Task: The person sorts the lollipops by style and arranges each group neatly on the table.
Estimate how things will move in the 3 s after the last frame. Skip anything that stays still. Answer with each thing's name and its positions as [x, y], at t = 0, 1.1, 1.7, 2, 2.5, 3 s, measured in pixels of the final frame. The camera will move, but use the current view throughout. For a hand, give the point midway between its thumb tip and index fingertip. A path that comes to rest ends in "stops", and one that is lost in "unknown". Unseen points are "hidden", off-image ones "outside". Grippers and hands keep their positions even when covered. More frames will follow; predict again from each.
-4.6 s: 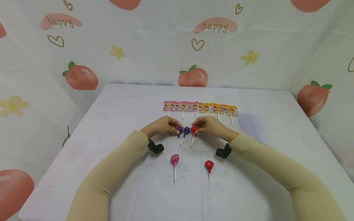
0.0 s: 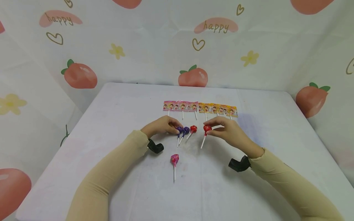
right hand: [204, 130] [198, 130] [198, 129] [198, 128] [192, 125] [175, 151]

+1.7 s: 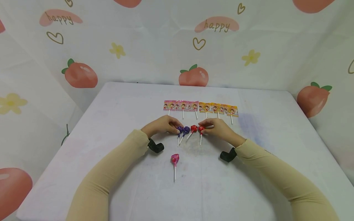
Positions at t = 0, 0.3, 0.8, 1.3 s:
right hand: [199, 129] [199, 127] [192, 124] [175, 151]

